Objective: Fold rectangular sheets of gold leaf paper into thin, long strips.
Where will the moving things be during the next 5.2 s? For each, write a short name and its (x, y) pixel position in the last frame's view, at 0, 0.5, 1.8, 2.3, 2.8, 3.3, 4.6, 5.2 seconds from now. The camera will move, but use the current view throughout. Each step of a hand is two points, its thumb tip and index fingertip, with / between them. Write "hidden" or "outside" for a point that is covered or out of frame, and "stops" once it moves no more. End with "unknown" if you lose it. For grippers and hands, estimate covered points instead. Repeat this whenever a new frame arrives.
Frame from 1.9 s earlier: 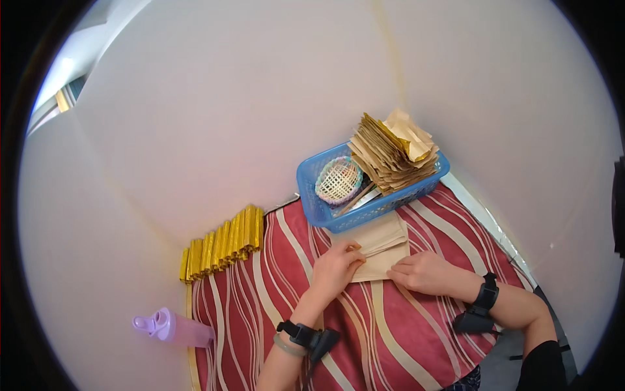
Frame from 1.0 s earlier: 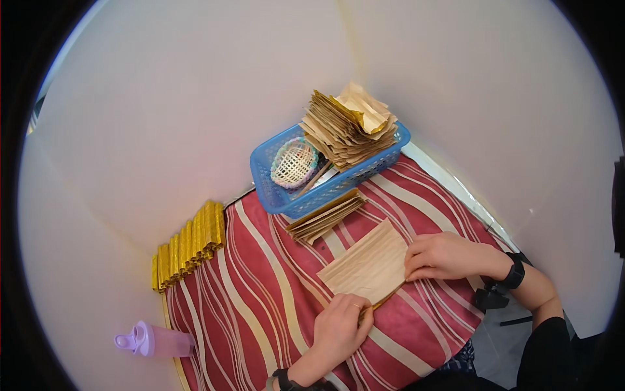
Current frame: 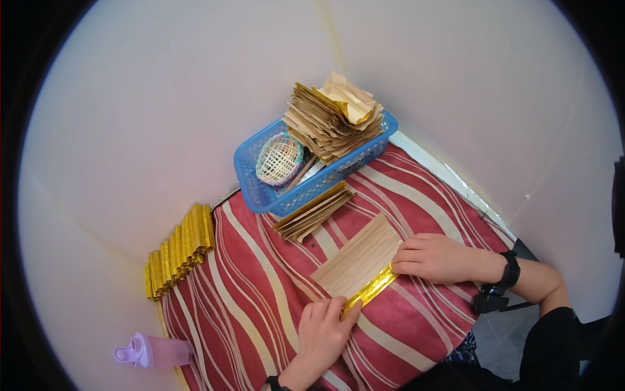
gold leaf paper sheet: (358, 262) (386, 265) (368, 266) (360, 262) (362, 262) (358, 262) (363, 258) (350, 261)
left hand: (350, 316)/(358, 303) (362, 283)/(357, 259) (370, 315)/(354, 296) (356, 302)/(352, 296) (356, 300)/(353, 288) (349, 303)/(365, 281) (363, 297)/(381, 274) (353, 301)/(352, 291)
right hand: (409, 277)/(397, 268) (395, 319)/(387, 310) (409, 280)/(398, 259) (395, 264)/(395, 253) (392, 263)/(389, 248) (391, 261)/(376, 240) (393, 273)/(393, 231) (397, 285)/(390, 270)

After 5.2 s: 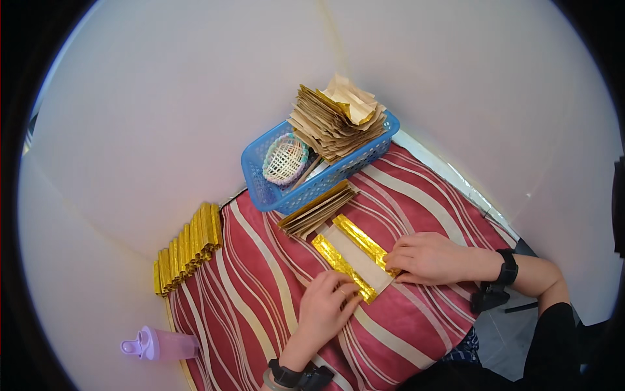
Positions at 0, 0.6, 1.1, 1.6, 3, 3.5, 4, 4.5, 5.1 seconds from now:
gold leaf paper sheet: (353, 258) (351, 255) (370, 248) (394, 286) (366, 284) (367, 283) (364, 279) (361, 277) (364, 261)
left hand: (356, 298)/(355, 288) (363, 300)/(358, 297) (350, 298)/(349, 284) (354, 295)/(357, 270) (361, 320)/(353, 309) (377, 330)/(354, 307) (371, 325)/(354, 307) (359, 317)/(348, 306) (363, 308)/(364, 299)
right hand: (399, 283)/(392, 268) (398, 280)/(392, 273) (407, 292)/(391, 287) (374, 261)/(366, 256) (401, 296)/(378, 276) (411, 311)/(380, 275) (404, 304)/(381, 274) (395, 302)/(372, 259) (387, 285)/(384, 240)

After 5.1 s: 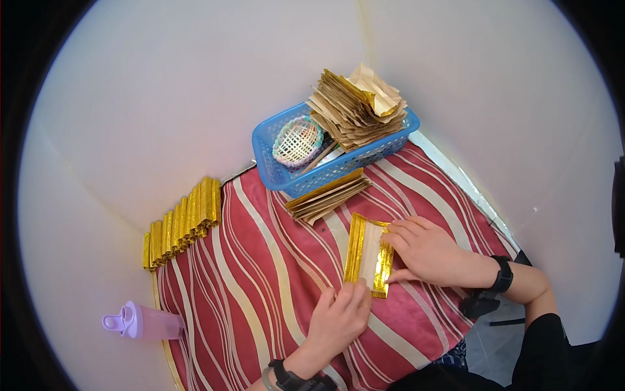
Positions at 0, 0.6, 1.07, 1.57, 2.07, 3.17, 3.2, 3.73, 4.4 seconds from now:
gold leaf paper sheet: (369, 254) (353, 252) stops
left hand: (362, 303)/(365, 293) (346, 299)/(344, 291) (337, 296)/(338, 292) (337, 294)/(334, 291) (341, 296)/(334, 294) (339, 294)/(330, 294) (339, 294)/(329, 294) (332, 292)/(328, 289) (344, 296)/(358, 270)
right hand: (389, 282)/(391, 236) (402, 255)/(397, 244) (400, 254)/(397, 247) (395, 257)/(396, 247) (390, 256)/(394, 247) (391, 253)/(393, 242) (391, 253)/(393, 242) (394, 252)/(390, 245) (400, 269)/(382, 253)

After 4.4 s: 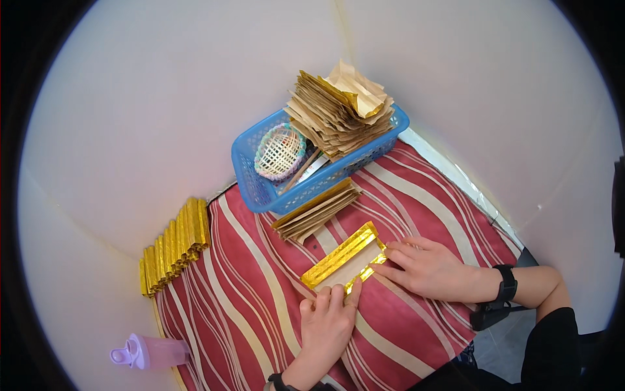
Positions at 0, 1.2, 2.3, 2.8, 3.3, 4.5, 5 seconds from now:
left hand: (344, 310)/(357, 282) (333, 311)/(331, 301) (332, 310)/(334, 307) (338, 312)/(337, 306) (331, 310)/(329, 307) (319, 284)/(314, 274) (318, 285)/(314, 278)
right hand: (400, 279)/(379, 265) (400, 262)/(391, 253) (397, 260)/(390, 250) (395, 261)/(388, 255) (391, 262)/(392, 255) (374, 242)/(372, 237) (375, 243)/(375, 235)

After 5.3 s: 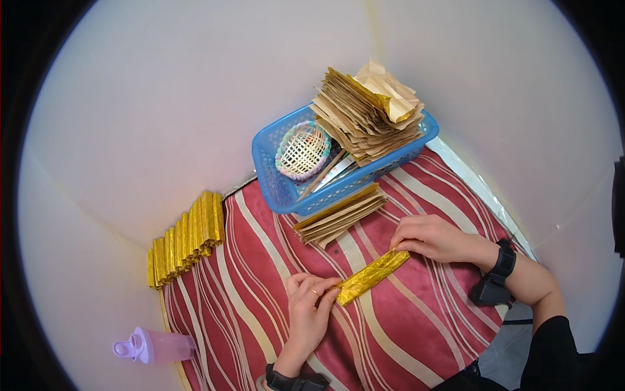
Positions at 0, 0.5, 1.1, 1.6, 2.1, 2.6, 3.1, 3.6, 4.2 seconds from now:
left hand: (336, 291)/(336, 281) (344, 299)/(344, 286) (341, 308)/(347, 301) (355, 294)/(360, 280) (354, 294)/(370, 279) (355, 299)/(372, 281) (361, 322)/(365, 291) unknown
right hand: (398, 252)/(395, 247) (400, 248)/(395, 244) (411, 249)/(404, 246) (409, 257)/(404, 251) (409, 257)/(405, 253) (397, 292)/(375, 253) (386, 329)/(361, 271) (386, 327)/(362, 271) (384, 341)/(356, 286)

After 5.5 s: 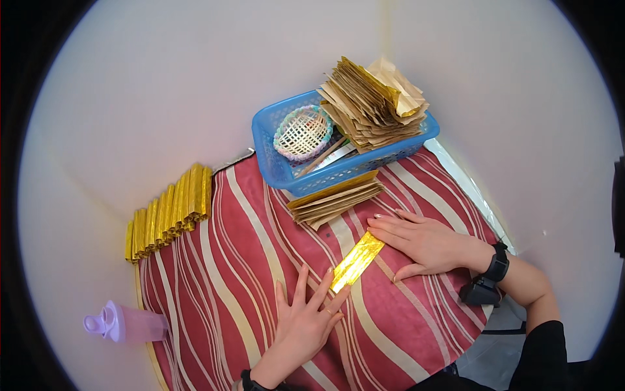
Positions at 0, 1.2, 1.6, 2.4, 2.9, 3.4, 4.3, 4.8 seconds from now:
left hand: (338, 316)/(347, 289) (320, 270)/(319, 264) (341, 289)/(341, 282) (340, 299)/(341, 297) (336, 297)/(332, 293) (339, 292)/(334, 289) (333, 293)/(334, 288) (347, 293)/(363, 265)
right hand: (393, 284)/(373, 227) (390, 252)/(385, 242) (396, 255)/(387, 250) (396, 256)/(396, 249) (390, 256)/(394, 246) (385, 251)/(389, 240) (381, 248)/(388, 233) (393, 267)/(378, 256)

